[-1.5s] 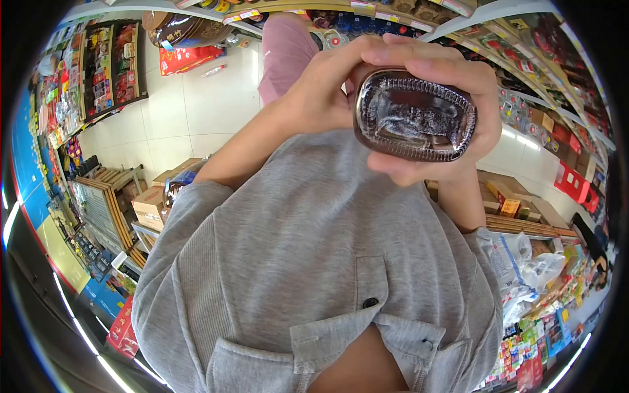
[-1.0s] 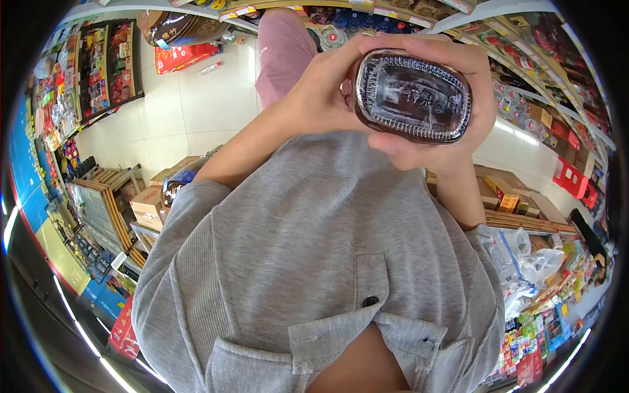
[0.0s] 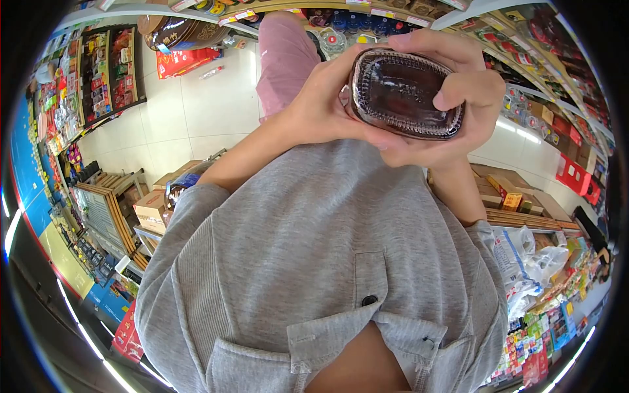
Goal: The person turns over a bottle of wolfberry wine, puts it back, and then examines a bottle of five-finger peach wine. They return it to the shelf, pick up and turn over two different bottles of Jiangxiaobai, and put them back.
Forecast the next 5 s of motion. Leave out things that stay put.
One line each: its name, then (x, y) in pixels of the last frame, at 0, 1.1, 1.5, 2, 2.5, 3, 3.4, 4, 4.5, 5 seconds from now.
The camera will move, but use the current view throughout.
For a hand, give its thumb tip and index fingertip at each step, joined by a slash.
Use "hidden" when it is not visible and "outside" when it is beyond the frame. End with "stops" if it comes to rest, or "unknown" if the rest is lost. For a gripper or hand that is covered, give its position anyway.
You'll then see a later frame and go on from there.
wolfberry wine bottle with red cap and label: (405, 94) (362, 79) (365, 35) (333, 57) (335, 66) (342, 77) (353, 83) (351, 91) (326, 95) (323, 102)
left hand: (389, 128)/(388, 52) (365, 103)/(365, 48) (206, 37)/(323, 11) (263, 0)/(350, 3) (275, 6)/(361, 7) (281, 15)/(374, 22) (321, 30)/(387, 26) (304, 28)/(388, 34) (272, 38)/(368, 35) (289, 115)/(357, 54)
right hand: (365, 137)/(444, 85) (385, 48)/(388, 29) (444, 44)/(412, 33) (344, 114)/(336, 78) (327, 157)/(327, 84) (332, 169)/(332, 95) (339, 181)/(337, 101) (332, 189)/(336, 104) (310, 193)/(319, 105) (304, 177)/(313, 126)

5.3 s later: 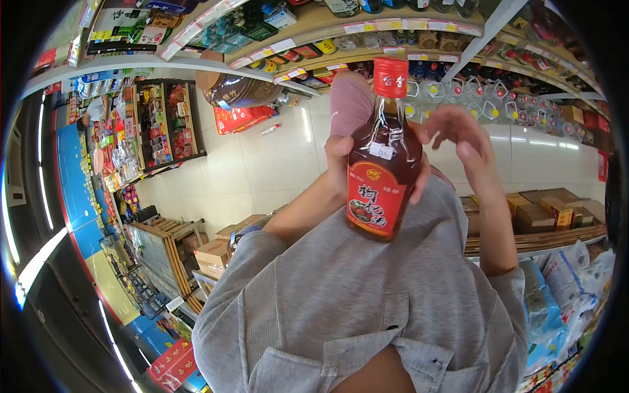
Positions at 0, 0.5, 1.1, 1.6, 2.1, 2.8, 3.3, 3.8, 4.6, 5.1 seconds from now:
wolfberry wine bottle with red cap and label: (383, 167) (405, 192) (408, 202) (404, 200) (410, 184) (419, 137) (417, 137) (416, 142) (423, 141) (422, 114)
left hand: (329, 140)/(423, 138) (359, 142)/(443, 169) (354, 152)/(449, 183) (360, 155)/(440, 189) (370, 128)/(442, 169) (392, 73)/(431, 93) (403, 78)/(431, 95) (398, 80)/(430, 93) (407, 90)/(435, 97) (445, 126)/(423, 90)
right hand: (453, 150)/(432, 117) (436, 123)/(397, 103) (455, 140)/(396, 111) (447, 137)/(392, 114) (450, 110)/(403, 92) (457, 110)/(442, 68) (449, 115)/(441, 71) (453, 120)/(441, 69) (451, 136)/(454, 78) (395, 174)/(438, 98)

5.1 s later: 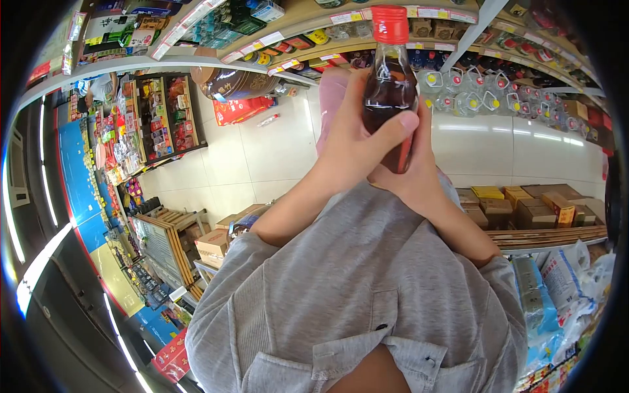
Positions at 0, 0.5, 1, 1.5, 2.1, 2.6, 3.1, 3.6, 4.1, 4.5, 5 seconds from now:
wolfberry wine bottle with red cap and label: (390, 103) (399, 142) (401, 148) (396, 156) (393, 159) (389, 157) (392, 151) (405, 147) stops
left hand: (410, 115)/(392, 77) (370, 68)/(373, 35) (371, 73)/(369, 35) (367, 79)/(373, 47) (361, 82)/(370, 44) (357, 79)/(372, 53) (357, 66)/(372, 50) (366, 43)/(406, 62) (362, 44)/(404, 63) (365, 44)/(406, 66) (367, 48)/(405, 66)
right hand: (363, 166)/(412, 86) (423, 193)/(370, 143) (451, 176)/(367, 148) (456, 182)/(359, 153) (456, 185)/(360, 165) (431, 194)/(360, 151) (435, 176)/(362, 151) (458, 138)/(365, 154) (456, 139)/(357, 156) (457, 137)/(362, 159) (459, 141)/(370, 166)

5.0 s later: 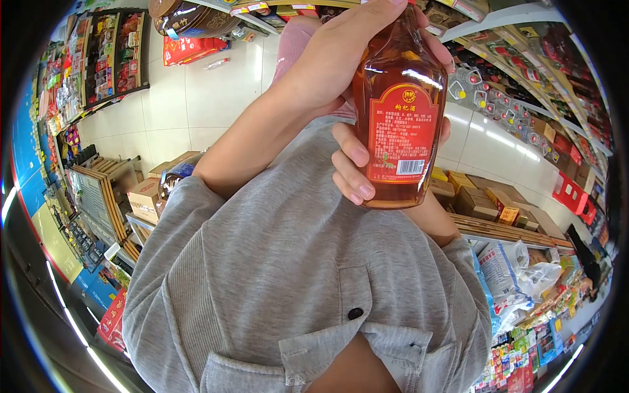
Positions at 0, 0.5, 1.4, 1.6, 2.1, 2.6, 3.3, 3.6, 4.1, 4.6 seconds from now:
wolfberry wine bottle with red cap and label: (401, 111) (402, 109) (395, 114) (391, 117) (372, 112) (365, 115) (371, 137) (379, 150) (388, 160) (385, 144)
left hand: outside/(428, 25) outside/(428, 24) outside/(446, 34) (391, 6)/(443, 38) outside/(398, 28) outside/(387, 38) (377, 20)/(397, 55) (406, 31)/(413, 67) (428, 45)/(423, 74) (403, 28)/(409, 56)
right hand: (458, 122)/(352, 123) (453, 114)/(355, 122) (451, 156)/(346, 120) (447, 158)/(344, 119) (430, 103)/(338, 100) (412, 108)/(337, 104) (418, 130)/(342, 118) (427, 143)/(347, 131) (431, 152)/(354, 138) (434, 131)/(347, 122)

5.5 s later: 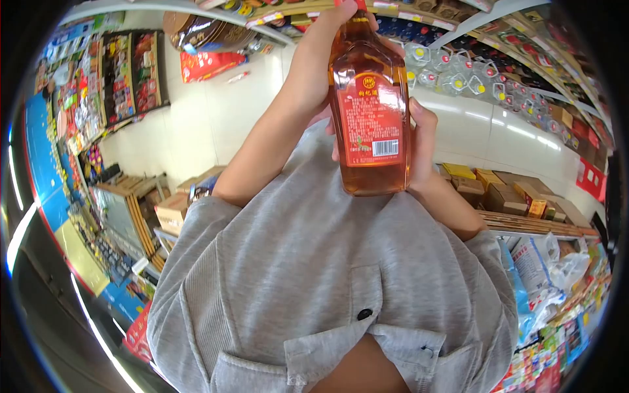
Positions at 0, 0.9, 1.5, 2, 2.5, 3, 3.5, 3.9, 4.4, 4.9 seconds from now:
wolfberry wine bottle with red cap and label: (370, 106) (269, 85) (245, 70) (205, 39) (221, 16) outside outside outside outside outside
left hand: outside/(375, 23) (225, 21)/(253, 22) (207, 13)/(239, 12) (189, 14)/(217, 4) (202, 23)/(213, 7) (232, 46)/(237, 41) (228, 59)/(236, 56) (235, 62)/(241, 60) outside outside
right hand: (421, 85)/(341, 95) (296, 53)/(259, 90) (270, 40)/(236, 75) (191, 58)/(222, 26) (222, 53)/(239, 15) outside outside outside outside outside

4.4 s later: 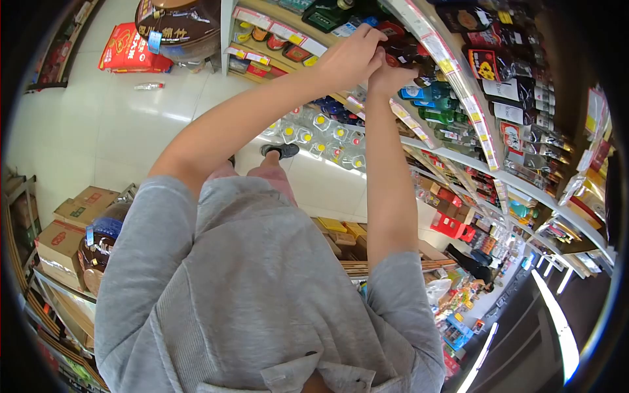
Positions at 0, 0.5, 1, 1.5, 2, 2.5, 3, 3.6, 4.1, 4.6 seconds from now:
wolfberry wine bottle with red cap and label: (395, 53) (393, 61) (306, 128) (252, 164) (259, 160) (276, 159) (286, 160) (331, 96) (334, 71) (336, 102)
amber wine bottle with red cap and label: (394, 30) (394, 30) (394, 30) (393, 28) (389, 31) (391, 32) (389, 40) (391, 40) (388, 51) (406, 70)
left hand: (381, 56)/(383, 39) (404, 72)/(405, 56) (309, 145)/(323, 130) (258, 176)/(261, 160) (260, 172)/(266, 156) (275, 172)/(284, 154) (285, 171)/(296, 155) (355, 95)/(346, 76) (350, 74)/(341, 59) (337, 119)/(349, 101)
right hand: (376, 48)/(412, 62) (403, 95)/(424, 88) (402, 33)/(414, 30) (403, 12)/(415, 16) (401, 20)/(419, 18) (410, 19)/(416, 19) (403, 34)/(411, 30) (406, 33)/(414, 31) (406, 40)/(413, 48) (423, 71)/(425, 74)

